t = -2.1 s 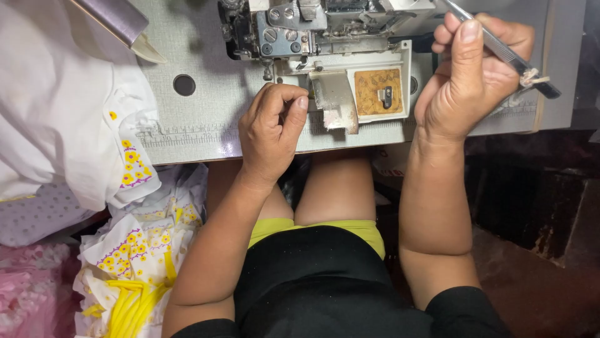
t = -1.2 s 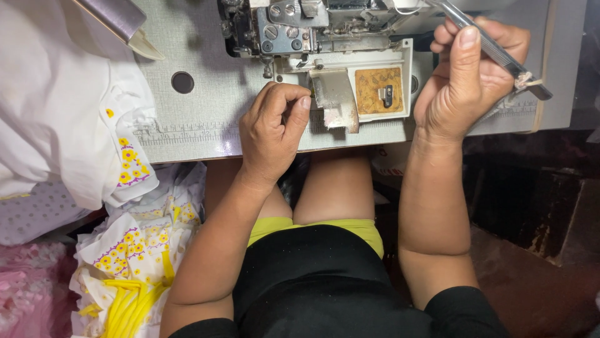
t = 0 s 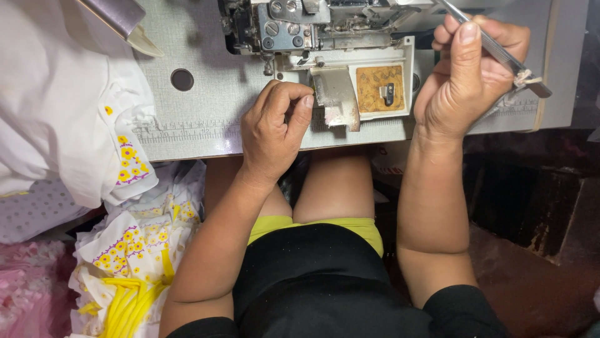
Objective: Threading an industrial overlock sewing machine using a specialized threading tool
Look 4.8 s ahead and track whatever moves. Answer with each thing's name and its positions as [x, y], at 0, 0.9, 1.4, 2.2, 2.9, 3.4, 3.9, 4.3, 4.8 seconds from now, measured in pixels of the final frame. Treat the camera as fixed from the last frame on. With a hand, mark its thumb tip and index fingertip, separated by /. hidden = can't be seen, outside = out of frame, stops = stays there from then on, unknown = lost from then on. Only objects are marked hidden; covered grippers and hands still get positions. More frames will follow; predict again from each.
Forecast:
metal threading tweezers: [491, 45] [484, 54] [483, 60] [487, 49] [480, 54] [485, 46] [485, 45] stops
right hand: [466, 25]/[484, 28] [457, 36]/[475, 35] [457, 45]/[481, 42] [462, 30]/[481, 32] [453, 40]/[478, 36] [461, 29]/[479, 28] [466, 38]/[483, 33] [467, 28]/[486, 30] [469, 37]/[488, 29]

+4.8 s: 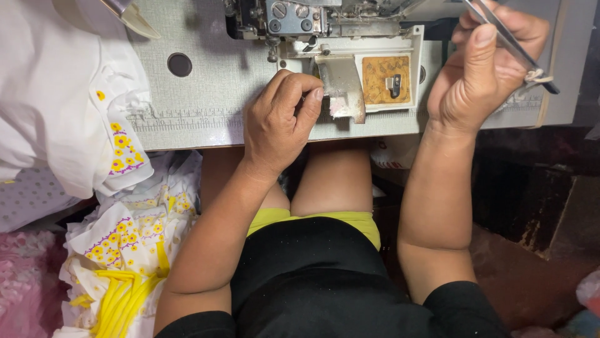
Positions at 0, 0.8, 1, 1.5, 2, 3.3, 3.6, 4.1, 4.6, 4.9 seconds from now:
metal threading tweezers: [504, 36] [499, 37] [499, 36] [469, 55] [471, 52] [475, 49] [474, 54] [474, 73] [473, 52] [472, 65]
right hand: [483, 27]/[503, 20] [480, 19]/[493, 21] [481, 21]/[494, 17] [450, 39]/[468, 34] [449, 30]/[464, 29] [452, 29]/[467, 26] [454, 27]/[463, 31] [448, 49]/[462, 55] [452, 28]/[462, 32] [447, 36]/[459, 45]

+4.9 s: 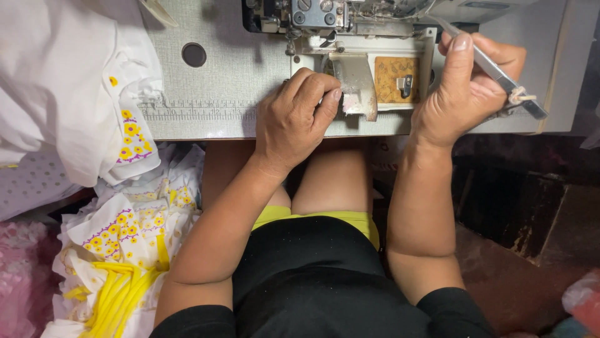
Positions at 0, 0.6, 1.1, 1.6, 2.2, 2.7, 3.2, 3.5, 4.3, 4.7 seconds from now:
metal threading tweezers: [487, 66] [488, 98] [443, 72] [453, 66] [447, 78] [432, 78] [429, 84] stops
right hand: [465, 37]/[476, 46] [448, 80]/[467, 78] [413, 44]/[423, 46] [424, 38]/[435, 47] [423, 44]/[434, 52] [414, 43]/[419, 49] [417, 38]/[417, 52] [419, 36]/[415, 54] [417, 44]/[418, 53] [416, 41]/[416, 51]

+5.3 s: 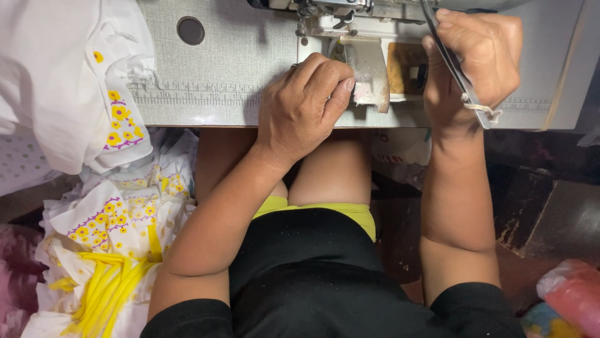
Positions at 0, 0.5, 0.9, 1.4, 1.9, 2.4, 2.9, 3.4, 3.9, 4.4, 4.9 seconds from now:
metal threading tweezers: [452, 64] [444, 66] [463, 63] [443, 67] [451, 62] [460, 63] [470, 57] [462, 61] [452, 58] stops
right hand: [430, 34]/[440, 30] [433, 18]/[429, 35] [433, 36]/[448, 31] [424, 21]/[427, 36] [422, 34]/[435, 29] [429, 24]/[439, 37] [430, 38]/[448, 31] [424, 28]/[436, 31] [418, 23]/[427, 29] [422, 26]/[433, 30] [424, 26]/[432, 29]

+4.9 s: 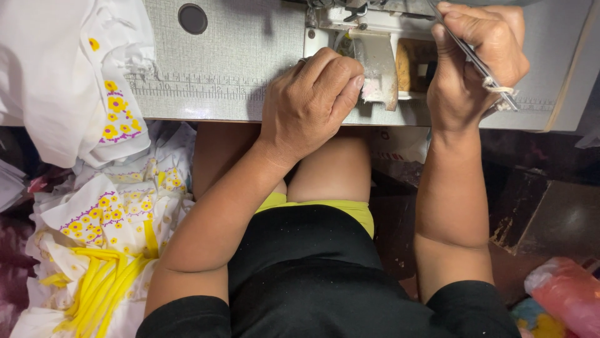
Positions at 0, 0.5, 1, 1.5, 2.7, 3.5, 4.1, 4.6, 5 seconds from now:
metal threading tweezers: [470, 54] [464, 57] [462, 59] [455, 60] [470, 54] [466, 51] [503, 34] [455, 103] [550, 139]
left hand: [356, 71]/[352, 78] [355, 72]/[353, 79] [354, 71]/[353, 78] [354, 72]/[353, 79] [354, 69]/[353, 78] [354, 71]/[352, 78] [354, 71]/[354, 78] [397, 97]/[406, 77] [335, 78]/[353, 81]
right hand: [438, 20]/[446, 24] [431, 16]/[440, 24] [432, 18]/[441, 23] [429, 19]/[435, 26] [427, 15]/[442, 17] [429, 18]/[438, 15] [456, 12]/[478, 12] [443, 104]/[449, 98] [523, 122]/[535, 113]

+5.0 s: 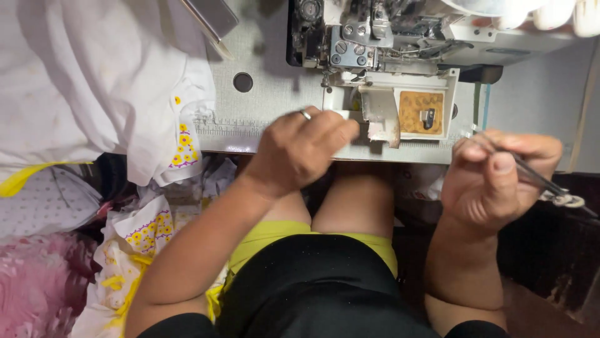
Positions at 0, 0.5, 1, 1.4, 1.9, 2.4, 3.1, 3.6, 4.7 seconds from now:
metal threading tweezers: [525, 170] [458, 97] [455, 89] [470, 86] [468, 88] [462, 86] [462, 89] [464, 87] [445, 92]
left hand: [340, 121]/[353, 123] [308, 86]/[308, 79] stops
right hand: [498, 155]/[511, 148] [421, 78]/[432, 76] [417, 67]/[429, 72] [427, 65]/[441, 67] [425, 72]/[444, 69] [420, 68]/[435, 71] [426, 66]/[437, 74] [423, 68]/[443, 69] [405, 69]/[420, 71]

